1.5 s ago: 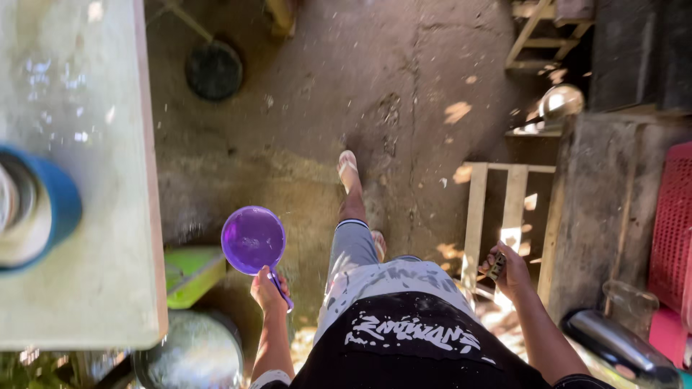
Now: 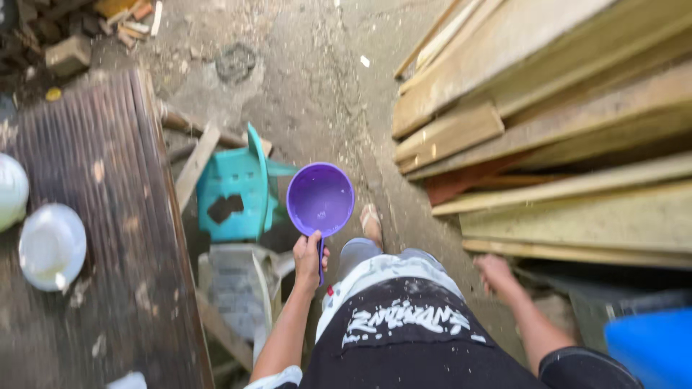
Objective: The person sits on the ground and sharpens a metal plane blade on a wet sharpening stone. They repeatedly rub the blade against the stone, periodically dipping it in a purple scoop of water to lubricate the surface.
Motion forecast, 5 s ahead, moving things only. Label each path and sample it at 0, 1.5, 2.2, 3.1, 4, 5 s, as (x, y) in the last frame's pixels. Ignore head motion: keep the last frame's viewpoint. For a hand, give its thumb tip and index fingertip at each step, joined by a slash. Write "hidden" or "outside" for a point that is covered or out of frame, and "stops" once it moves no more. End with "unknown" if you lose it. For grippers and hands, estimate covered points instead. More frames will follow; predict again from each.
purple plastic water scoop: (320, 201) outside outside outside outside outside
left hand: (317, 231)/(320, 239) outside outside outside outside outside
right hand: (473, 257)/(473, 266) outside outside outside outside outside

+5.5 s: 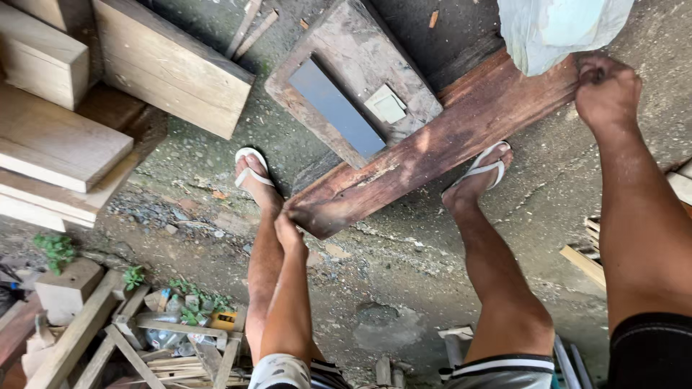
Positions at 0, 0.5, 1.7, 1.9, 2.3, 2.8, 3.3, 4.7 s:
reddish wooden plank bench: (435, 146) (440, 144) (454, 160) (456, 162) (465, 167) (403, 188) stops
left hand: (283, 210)/(289, 211) (278, 205)/(292, 198) (291, 210)/(304, 210) (289, 206)/(301, 212) (317, 234)/(330, 232) (350, 244)/(356, 257) (360, 332)/(368, 336) (342, 141)/(311, 151)
right hand: (589, 73)/(583, 68) (573, 29)/(576, 26) (593, 94)/(579, 103) (597, 113)/(580, 117) (593, 81)/(585, 88) (614, 235)/(615, 234) (680, 274)/(656, 275) (331, 1)/(324, 4)

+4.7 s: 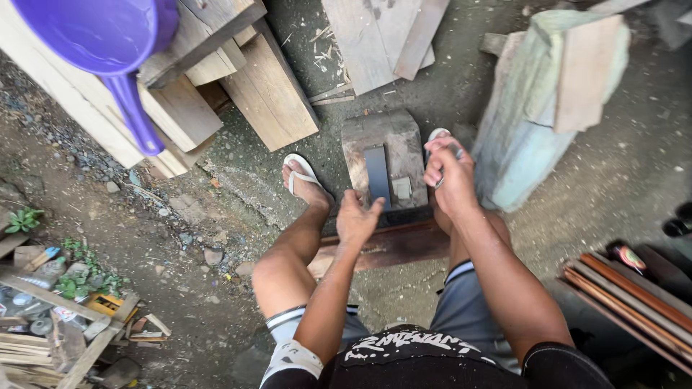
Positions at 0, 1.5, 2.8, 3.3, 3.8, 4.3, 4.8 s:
gray sharpening stone: (377, 176) (366, 177) (352, 185) (358, 184) (372, 180) (374, 172) (376, 179)
slotted metal plane blade: (447, 168) (486, 239) hidden hidden hidden hidden hidden
left hand: (383, 198)/(357, 194) (367, 177)/(366, 167) (347, 195)/(355, 184) (351, 193)/(357, 178) (377, 182)/(370, 177) (377, 177)/(364, 171) (368, 176)/(360, 177)
right hand: (435, 150)/(432, 149) (502, 228)/(485, 231) (396, 177)/(402, 168) (403, 177)/(408, 167) (375, 214)/(390, 205) (370, 215)/(391, 201) (368, 216)/(395, 204)

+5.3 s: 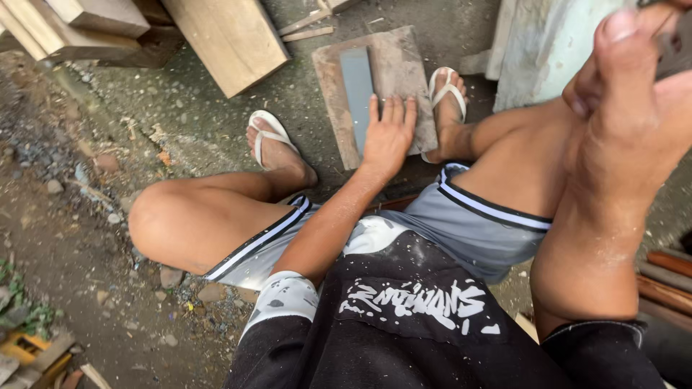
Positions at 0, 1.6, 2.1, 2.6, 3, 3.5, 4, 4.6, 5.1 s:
purple plastic water scoop: hidden hidden hidden hidden outside (214, 10) (234, 30) (234, 33) (221, 32)
gray sharpening stone: (358, 95) (358, 95) (358, 94) (362, 97) (362, 94) (350, 60) (235, 34) (231, 34) (239, 41)
right hand: (621, 34)/(601, 82) (369, 136)/(405, 127) (352, 142)/(390, 127) (358, 136)/(384, 133) (368, 125)/(391, 138) (365, 99)/(392, 105) (274, 75)/(303, 55) (254, 68)/(277, 44) (252, 72)/(275, 38)

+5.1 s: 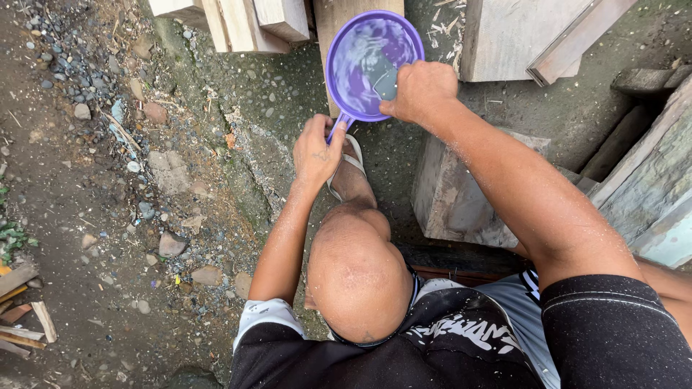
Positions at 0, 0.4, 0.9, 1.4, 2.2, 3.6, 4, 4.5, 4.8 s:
gray sharpening stone: (383, 79) (393, 89) stops
slotted metal plane blade: hidden hidden (594, 271) (611, 298) (645, 283) (577, 221) (675, 263) outside outside
slotted metal plane blade: hidden hidden hidden hidden hidden (583, 219) (651, 177) (672, 214) outside
left hand: (344, 123)/(330, 124) (344, 79)/(337, 81) (375, 41)/(368, 54) (354, 52)/(351, 59) (358, 45)/(347, 47) (555, 219)/(571, 189) (603, 154)/(592, 158) (648, 190)/(638, 186) (664, 194)/(650, 184)
right hand: (381, 111)/(414, 88) (467, 126)/(503, 120) (552, 271)/(572, 256) (562, 289)/(597, 276) (597, 269)/(635, 265) (587, 211)/(585, 194) (688, 265)/outside outside outside

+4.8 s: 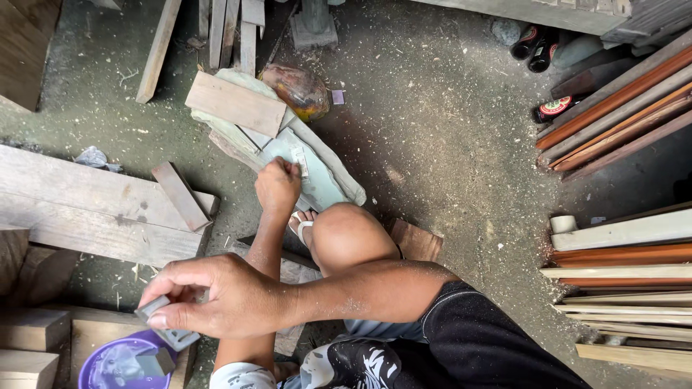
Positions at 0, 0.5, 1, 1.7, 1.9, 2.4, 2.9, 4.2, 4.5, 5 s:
slotted metal plane blade: (168, 323) (201, 270) (179, 319) (107, 364) (107, 371) (125, 375) outside (162, 376) (143, 381) (113, 386)
slotted metal plane blade: (299, 162) (293, 171) (284, 183) stops
flat wooden blade holder: (236, 104) (236, 104) (233, 90) (169, 240) (162, 298) (166, 306) (180, 327) (163, 361) (151, 375) outside
left hand: (296, 166)/(289, 172) (156, 284)/(187, 268) (168, 322)/(163, 319) (109, 371)/(92, 369) (109, 375)/(90, 377) (125, 379)/(110, 379) outside outside (179, 388)/(166, 375) outside/(146, 379)
right hand: (159, 325)/(155, 312) (192, 266)/(185, 260) (244, 118)/(260, 82) (218, 243)/(156, 216) (209, 289)/(139, 273) (214, 295)/(150, 282) (227, 303)/(162, 303) (221, 331)/(155, 320) (221, 338)/(157, 324) (171, 380)/(84, 369)

